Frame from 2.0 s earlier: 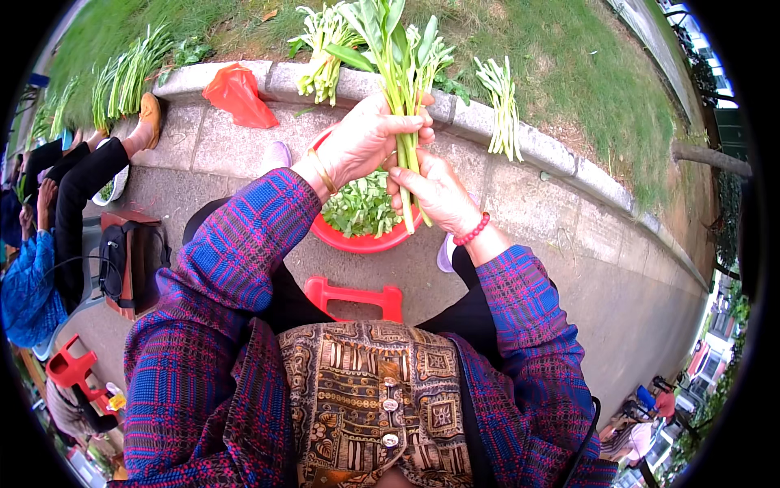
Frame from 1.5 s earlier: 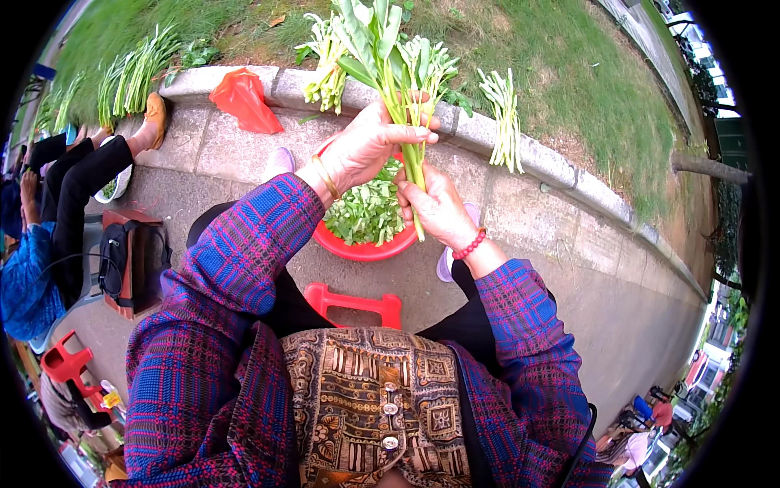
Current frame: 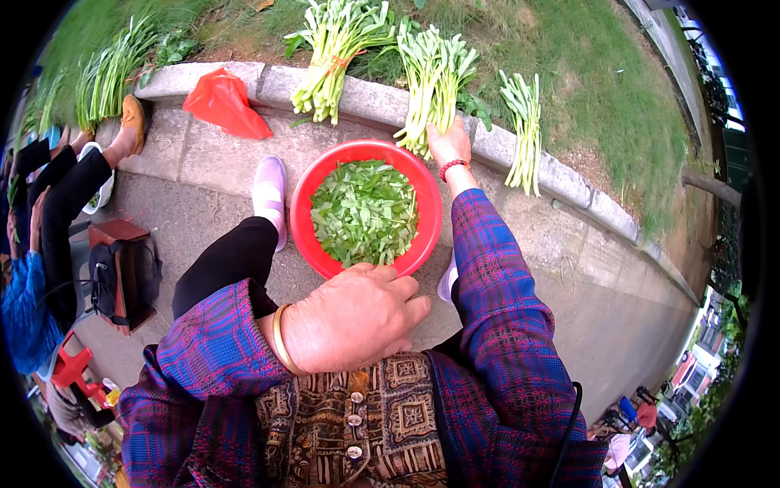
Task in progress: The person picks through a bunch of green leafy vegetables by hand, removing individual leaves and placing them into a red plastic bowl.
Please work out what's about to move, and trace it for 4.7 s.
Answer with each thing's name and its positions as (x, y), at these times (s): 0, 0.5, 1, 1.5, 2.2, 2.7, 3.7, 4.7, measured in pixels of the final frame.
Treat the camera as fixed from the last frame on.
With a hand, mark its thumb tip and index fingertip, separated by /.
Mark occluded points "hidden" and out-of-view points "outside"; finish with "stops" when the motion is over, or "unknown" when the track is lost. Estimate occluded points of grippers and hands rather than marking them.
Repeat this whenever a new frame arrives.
left hand: (401, 343)/(409, 310) (396, 348)/(415, 311) (399, 350)/(415, 312) (406, 351)/(422, 315) (418, 349)/(437, 308) (420, 347)/(442, 307) (424, 343)/(446, 304) (429, 346)/(454, 307)
right hand: (433, 125)/(451, 123) (451, 126)/(444, 131) (438, 148)/(459, 123) (440, 156)/(450, 125) (447, 157)/(453, 125) (446, 138)/(459, 125) (446, 134)/(446, 133) (431, 157)/(458, 117)

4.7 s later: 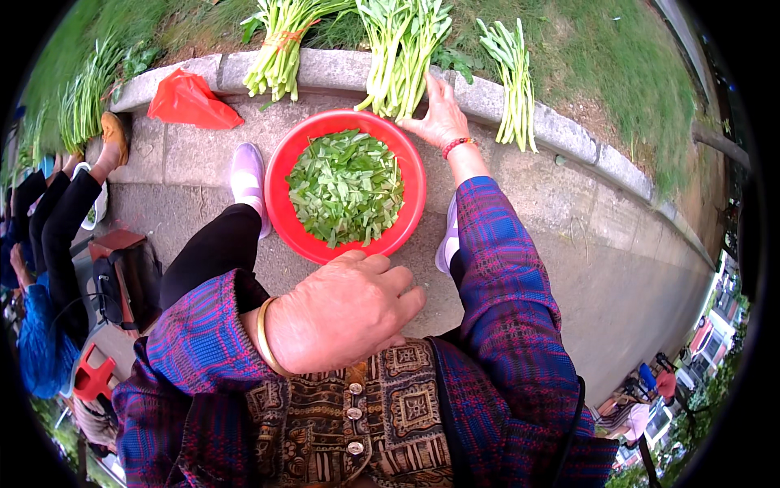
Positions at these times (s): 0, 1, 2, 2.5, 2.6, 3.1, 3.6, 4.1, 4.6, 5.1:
bunch of leafy green stalks: hidden (520, 86) (523, 91) (534, 93) (536, 95) (551, 84) (561, 64) (608, 80) (387, 93) (311, 85)
left hand: (390, 340)/(417, 295) (390, 335)/(417, 292) (405, 324)/(431, 284) (403, 324)/(428, 283) (403, 324)/(428, 284) (401, 325)/(426, 286) (391, 329)/(408, 294) (386, 304)/(393, 268) (350, 138)/(388, 123) (325, 120)/(351, 77)
right hand: (405, 120)/(430, 73) (521, 115)/(528, 113) (516, 124)/(525, 124) (527, 127)/(531, 133) (526, 128)/(530, 133) (544, 111)/(544, 112) (565, 97)/(573, 100) (596, 114)/(594, 120) (407, 208)/(399, 194) (335, 238)/(348, 181)

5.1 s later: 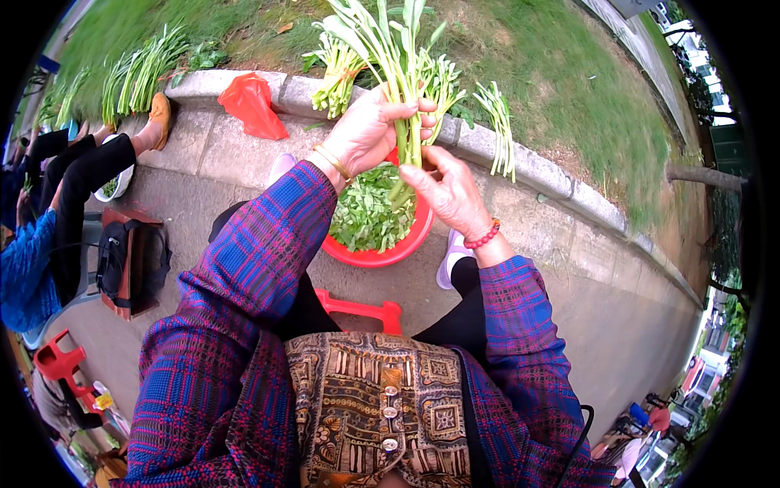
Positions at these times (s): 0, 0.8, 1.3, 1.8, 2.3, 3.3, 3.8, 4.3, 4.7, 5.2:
bunch of leafy green stalks: (402, 88) (415, 99) (437, 114) (434, 117) (435, 119) (433, 123) (434, 128) (400, 136) (403, 120) (418, 124)
left hand: (415, 102)/(424, 88) (428, 121)/(438, 102) (444, 148)/(457, 136) (441, 146)/(451, 135) (448, 159)/(455, 142) (448, 164)/(453, 142) (450, 164)/(455, 154) (415, 154)/(423, 145) (415, 141)/(421, 134) (426, 146)/(440, 136)
right hand: (407, 169)/(411, 148) (405, 175)/(412, 164) (456, 131)/(452, 133) (470, 129)/(466, 128) (456, 136)/(460, 122) (464, 125)/(463, 125) (473, 125)/(469, 117) (382, 206)/(393, 142) (459, 144)/(445, 125) (422, 164)/(424, 147)

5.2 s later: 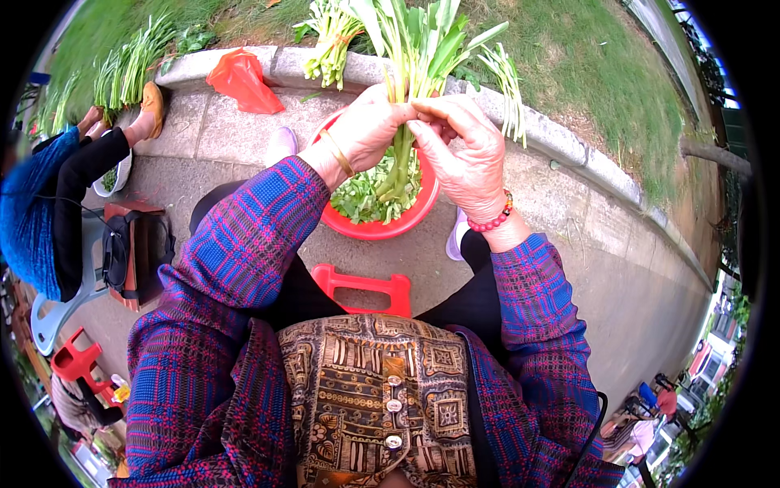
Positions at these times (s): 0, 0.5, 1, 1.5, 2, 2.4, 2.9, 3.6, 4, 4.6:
bunch of leafy green stalks: (412, 83) (403, 81) (370, 60) (372, 61) (382, 64) (407, 75) (423, 89) stops
left hand: (423, 107)/(439, 96) (418, 102)/(429, 94) (390, 75)/(395, 66) (393, 75)/(398, 65) (401, 79)/(406, 71) (423, 104)/(429, 98) (435, 118)/(439, 116) (431, 112)/(438, 111) (436, 116)/(445, 113) (435, 119)/(444, 113)
right hand: (418, 126)/(418, 107) (449, 102)/(442, 104) (451, 110)/(433, 112) (459, 107)/(428, 111) (438, 119)/(435, 117) (468, 86)/(466, 77) (487, 85)/(481, 91) (455, 104)/(454, 111) (467, 106)/(468, 119) (496, 91)/(494, 106)

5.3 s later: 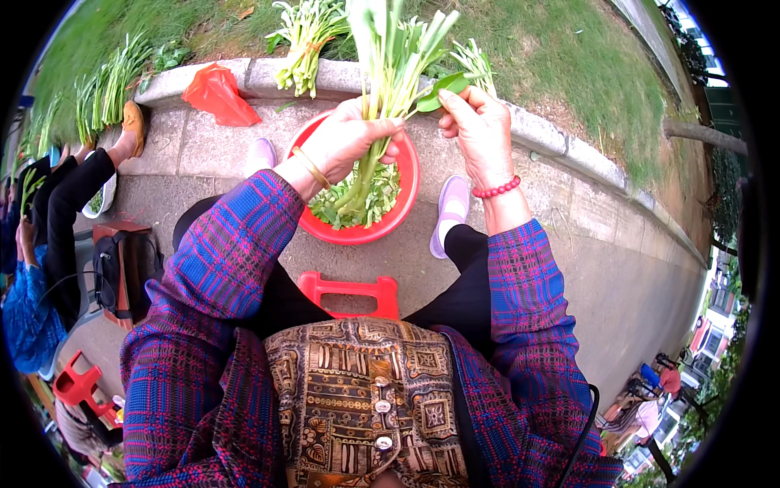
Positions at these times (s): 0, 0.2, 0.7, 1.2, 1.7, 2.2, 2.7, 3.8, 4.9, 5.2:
bunch of leafy green stalks: (388, 95) (387, 95) (390, 98) (394, 97) (384, 98) (388, 100) (385, 101) (372, 76) (401, 68) (387, 80)
left hand: (399, 121)/(404, 120) (396, 118)/(401, 118) (399, 129)/(404, 124) (404, 125)/(409, 121) (393, 126)/(396, 120) (398, 130)/(403, 123) (393, 131)/(399, 124) (391, 97)/(400, 90) (363, 69)/(367, 74) (361, 64)/(354, 55)
right hand: (444, 92)/(443, 103) (445, 90)/(441, 93) (453, 86)/(453, 92) (470, 86)/(468, 92) (456, 116)/(449, 113) (456, 92)/(452, 99) (445, 98)/(439, 110) (391, 152)/(382, 128) (432, 127)/(446, 117) (427, 132)/(439, 121)

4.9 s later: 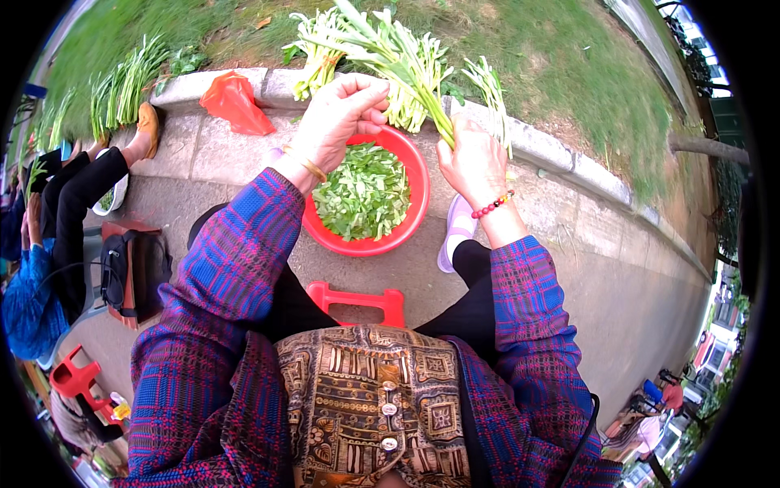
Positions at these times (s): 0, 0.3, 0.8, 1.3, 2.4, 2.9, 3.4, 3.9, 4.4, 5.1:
bunch of leafy green stalks: (417, 85) (404, 97) (406, 99) (423, 95) (416, 106) (425, 99) (444, 91) (457, 79) (350, 98) (346, 117)
left hand: (382, 86)/(385, 91) (380, 81)/(373, 72) (385, 96)/(382, 104) (383, 108)/(379, 118) (392, 116)/(389, 110) (391, 125)/(385, 120) (392, 98)/(386, 102) (417, 143)/(415, 135) (358, 74)/(372, 80) (356, 109)/(364, 120)
right hand: (445, 143)/(458, 134) (440, 148)/(452, 137) (449, 149)/(461, 140) (460, 144)/(469, 137) (456, 149)/(463, 142) (463, 143)/(470, 138) (457, 135)/(463, 127) (444, 135)/(447, 138) (453, 147)/(459, 148) (436, 207)/(440, 198)

